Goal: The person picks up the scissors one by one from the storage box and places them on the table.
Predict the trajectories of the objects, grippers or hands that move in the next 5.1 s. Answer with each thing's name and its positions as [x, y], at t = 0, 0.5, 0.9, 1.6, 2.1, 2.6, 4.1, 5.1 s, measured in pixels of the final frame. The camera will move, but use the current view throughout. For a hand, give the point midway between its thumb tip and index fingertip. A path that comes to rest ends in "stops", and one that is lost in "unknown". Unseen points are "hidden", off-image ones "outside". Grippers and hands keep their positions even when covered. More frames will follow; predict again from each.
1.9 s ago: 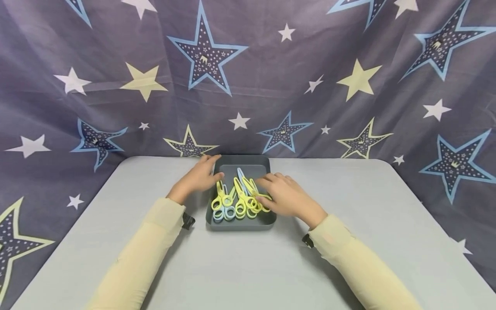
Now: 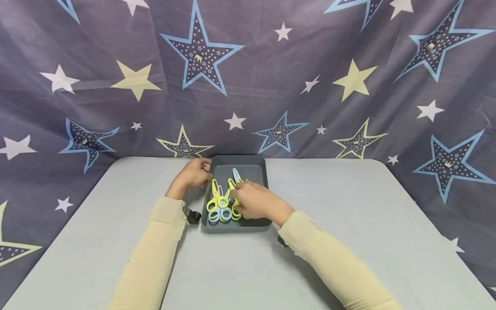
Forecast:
yellow scissors: [234, 191] [234, 191] [233, 190] [235, 189] [237, 185] [240, 180] [283, 165] [281, 176]
right hand: [230, 203] [231, 203] [231, 203] [229, 202] [230, 199] [234, 194] [273, 176] [274, 185]

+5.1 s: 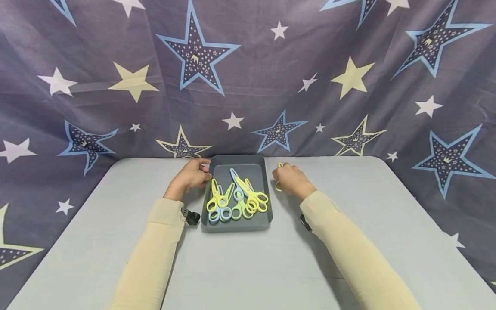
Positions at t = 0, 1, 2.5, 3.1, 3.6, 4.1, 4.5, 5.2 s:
right hand: [273, 184] [271, 180] [244, 187] [242, 199] [242, 201] stops

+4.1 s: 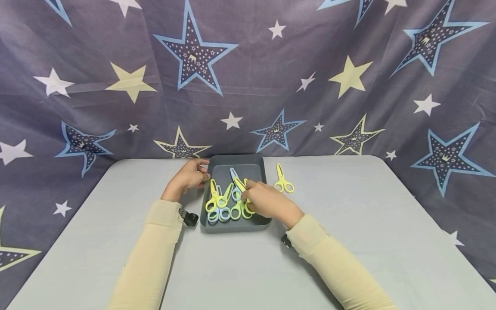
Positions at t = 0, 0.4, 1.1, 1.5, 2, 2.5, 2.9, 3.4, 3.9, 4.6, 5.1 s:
yellow scissors: [243, 189] [244, 188] [243, 189] [243, 189] [242, 189] [242, 187] [249, 181] [264, 171] [282, 166] [296, 171] [297, 174]
right hand: [241, 204] [242, 204] [241, 203] [241, 204] [241, 206] [241, 204] [247, 195] [261, 184] [277, 180] [291, 180] [291, 182]

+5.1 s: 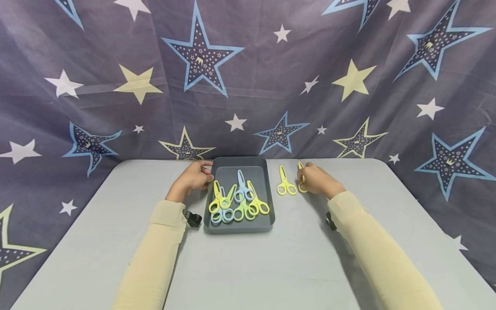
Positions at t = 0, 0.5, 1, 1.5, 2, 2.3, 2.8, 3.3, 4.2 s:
right hand: [295, 184] [293, 185] [292, 185] [288, 177] [270, 175] [259, 178] [243, 182] [233, 186] [231, 192]

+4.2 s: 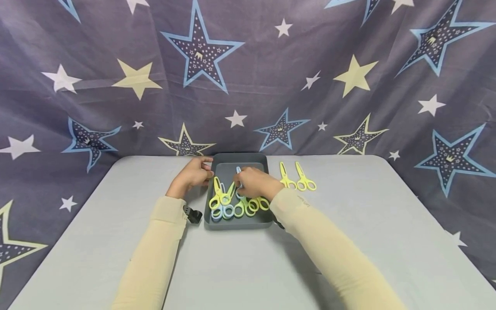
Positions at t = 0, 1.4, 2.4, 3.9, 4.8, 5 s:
right hand: [232, 189] [237, 193] stops

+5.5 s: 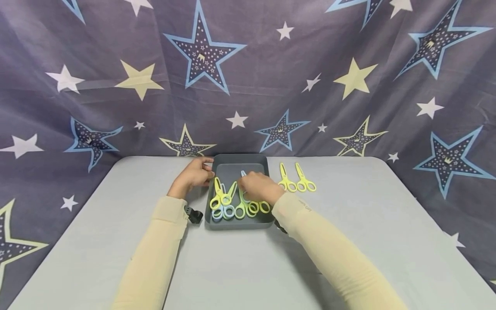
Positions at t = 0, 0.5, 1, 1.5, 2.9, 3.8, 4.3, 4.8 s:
light blue scissors: [244, 182] [246, 177] [254, 166] [271, 159] [323, 171] [322, 176] stops
right hand: [240, 195] [238, 189] [245, 178] [262, 172] [313, 180] [312, 181] [312, 180] [295, 170]

